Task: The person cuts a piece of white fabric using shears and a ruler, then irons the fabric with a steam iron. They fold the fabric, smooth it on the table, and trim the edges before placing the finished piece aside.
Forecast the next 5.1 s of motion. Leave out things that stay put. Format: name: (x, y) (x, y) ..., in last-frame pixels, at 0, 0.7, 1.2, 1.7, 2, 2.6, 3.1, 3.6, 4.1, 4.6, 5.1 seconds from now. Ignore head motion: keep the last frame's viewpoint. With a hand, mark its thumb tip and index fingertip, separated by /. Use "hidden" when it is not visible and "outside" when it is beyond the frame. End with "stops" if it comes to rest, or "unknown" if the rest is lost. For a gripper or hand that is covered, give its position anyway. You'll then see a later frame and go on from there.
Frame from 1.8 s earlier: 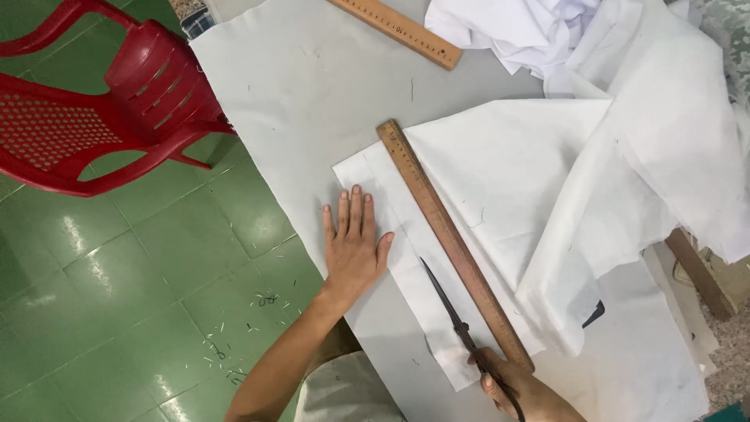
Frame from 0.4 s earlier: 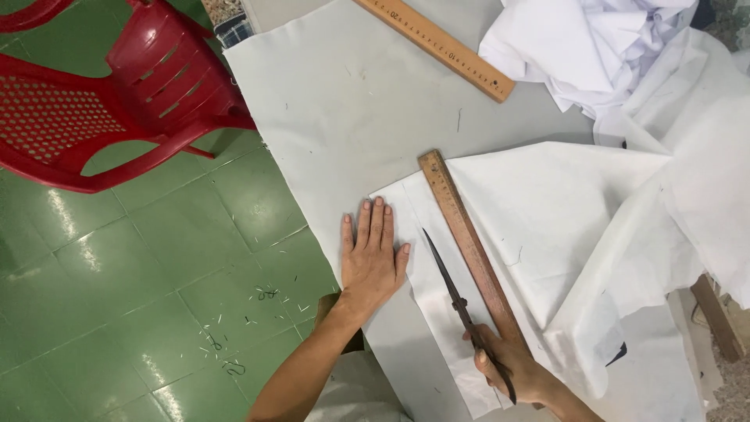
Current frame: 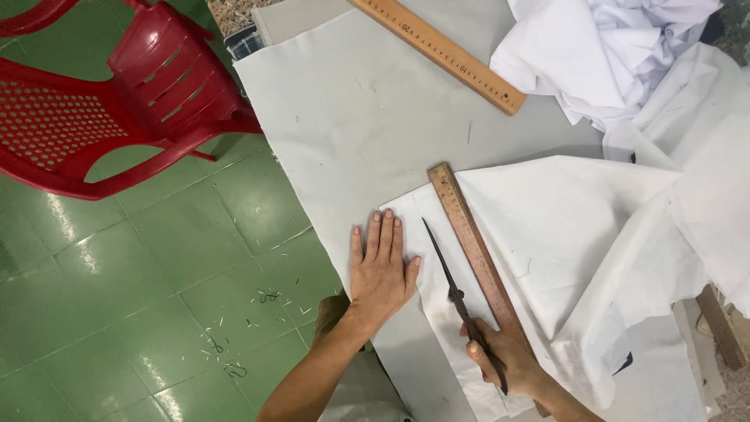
large dark metal shears: (456, 295) (449, 275) (595, 414) outside outside outside stops
large sheer white fabric sheet: (592, 240) (592, 240) (592, 240) (592, 240) (592, 240) (592, 240) (594, 243) outside (474, 395) (322, 227) (267, 317)
narrow white fabric strip: hidden (435, 316) (464, 348) (452, 365) outside (472, 167) (434, 119) (681, 202) (693, 190) stops
left hand: (419, 257)/(398, 217) (419, 260)/(394, 219) (447, 302)/(437, 309) (457, 372)/(452, 361) outside (505, 228)/(494, 212) (443, 124)/(437, 120) outside (448, 367)/(472, 367) (350, 369)/(365, 356) (203, 333)/(217, 308)
right hand: (468, 340)/(462, 341) (458, 318)/(454, 312) outside outside outside (631, 400)/(671, 408) (595, 280)/(584, 273) outside (508, 403)/(524, 374) (500, 309)/(528, 287) (266, 327)/(271, 319)

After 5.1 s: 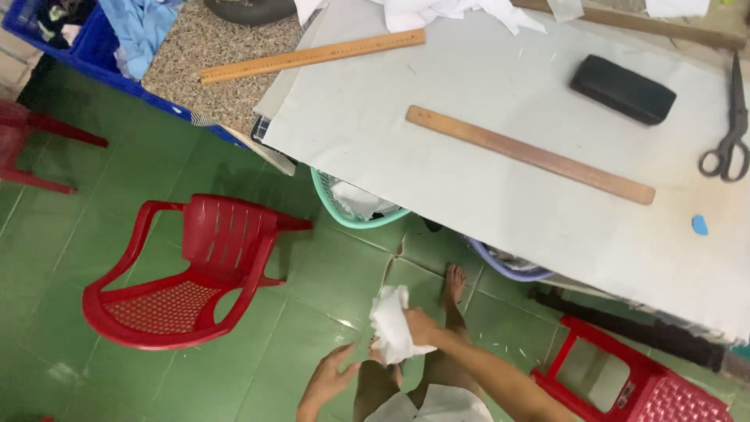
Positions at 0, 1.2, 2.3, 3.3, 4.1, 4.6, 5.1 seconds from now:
dark brown wooden ruler: (530, 154) (537, 82) (555, 2) stops
blue tailor's chalk: (700, 225) (700, 225) (739, 256) hidden hidden hidden hidden
left hand: (359, 359)/(355, 340) (543, 134)/(539, 114) (543, 98)/(546, 68) (488, 141)/(482, 114) outside outside outside
right hand: (401, 331)/(401, 326) (602, 270)/(587, 263) (721, 262)/(724, 264) (635, 197)/(636, 191) outside outside outside

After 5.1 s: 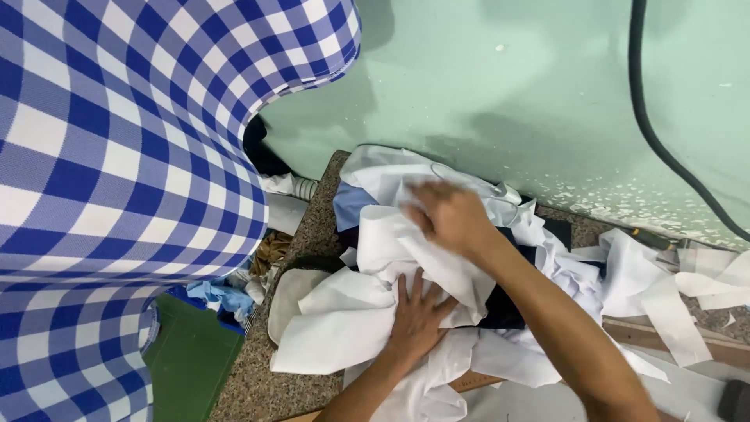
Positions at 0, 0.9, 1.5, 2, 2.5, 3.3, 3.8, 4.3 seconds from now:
crumpled bunch of white fabric: (387, 293) (383, 314) (391, 315) (383, 317) (405, 358) (385, 251) (395, 247) (378, 262)
thin white cable: (443, 171) (443, 171) (565, 164) (533, 276) stops
folded white fabric bundle: (410, 173) (419, 187) (531, 80) outside outside outside outside outside
left hand: (445, 319)/(456, 295) (437, 323)/(457, 304) (458, 322)/(456, 296) (452, 328)/(450, 294) outside (439, 268)/(440, 232) (447, 294)/(436, 251) outside
right hand: (403, 224)/(416, 202) (413, 202)/(445, 165) (511, 143)/(568, 143) outside outside outside outside outside

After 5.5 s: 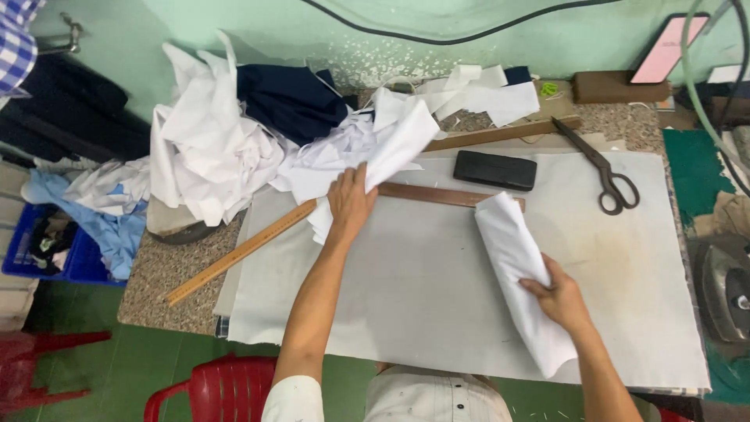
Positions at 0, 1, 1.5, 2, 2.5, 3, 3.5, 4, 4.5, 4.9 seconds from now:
folded white fabric bundle: (381, 158) (353, 168) stops
white shirt body panels: (524, 281) (494, 278) (498, 277) (510, 275) (503, 275) (471, 285) (471, 280) (476, 285) (428, 279) (433, 278)
left hand: (374, 188)/(365, 164) (400, 300)/(398, 291) (408, 284)/(406, 288) (450, 283)/(439, 284) (399, 293)/(411, 292) (358, 290)/(380, 288) (347, 291)/(374, 288) (389, 296)/(389, 301) (309, 281)/(299, 275) (313, 284)/(299, 283)
right hand: (520, 279)/(537, 253) (483, 296)/(496, 280) (532, 278)/(539, 275) (575, 280)/(578, 275) (442, 340)/(430, 311) (460, 298)/(464, 295) (467, 292)/(474, 285) (499, 303)/(516, 296) (596, 282)/(609, 278) (427, 279)/(433, 273)

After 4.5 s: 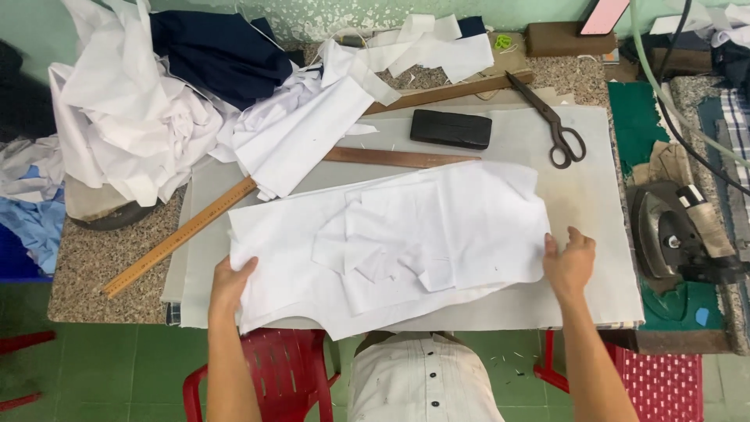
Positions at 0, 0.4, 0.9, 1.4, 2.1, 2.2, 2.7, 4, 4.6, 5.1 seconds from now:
white shirt body panels: (389, 246) (396, 244) (381, 248) (411, 251) (409, 246) (397, 242) (153, 204) (204, 221) (215, 232) (213, 233)
white sleeve piece: (387, 249) (382, 246) (514, 230) (520, 231) (519, 223) (511, 218) (353, 224) (502, 237) (540, 240) (540, 240)
white cut fabric piece: hidden hidden hidden hidden hidden hidden hidden (421, 215) (424, 215) (399, 259)
left hand: (265, 258)/(253, 252) (270, 261)/(254, 261) (269, 261)/(254, 259) (381, 246)/(369, 234) (347, 244)/(346, 251) (327, 233)/(326, 236) (177, 185)/(175, 185) (156, 214)/(148, 213) (312, 247)/(295, 230) (361, 253)/(351, 243)
right hand: (547, 236)/(559, 232) (388, 247)/(393, 240) (568, 255)/(585, 254) (477, 245)/(494, 235) (485, 246)/(486, 247) (477, 233)/(479, 232) (463, 203)/(454, 205) (582, 252)/(574, 261) (429, 215)/(434, 215) (448, 266)/(453, 220)

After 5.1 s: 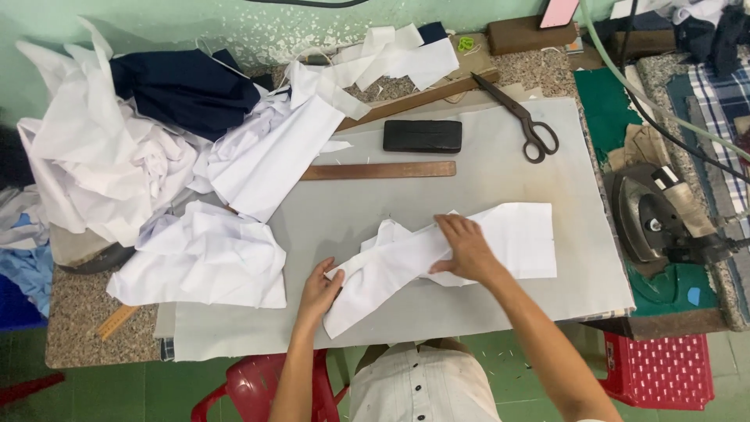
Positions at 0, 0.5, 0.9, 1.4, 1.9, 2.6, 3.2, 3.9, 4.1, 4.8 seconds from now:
white sleeve piece: (510, 240) (450, 282) (465, 297) (449, 258) (423, 165) (424, 245) (412, 249) (412, 249) (414, 247) (419, 248)
white cut fabric piece: (381, 270) (332, 227) (269, 191) stops
left hand: (341, 269)/(332, 258) (254, 217)/(250, 217) (303, 229)/(275, 211) (373, 246)/(381, 233) (268, 150)/(269, 147) (314, 299)/(324, 286) (347, 291)/(330, 265) (344, 289)/(330, 266) (344, 289)/(330, 266) (349, 281)/(339, 274)
right hand: (429, 271)/(430, 225) (514, 262)/(512, 262) (487, 256)/(488, 257) (481, 241)/(487, 216) (539, 157)/(540, 146) (533, 285)/(522, 271) (508, 254)/(511, 226) (529, 214)/(532, 215) (541, 226)/(547, 218) (506, 276)/(519, 268)

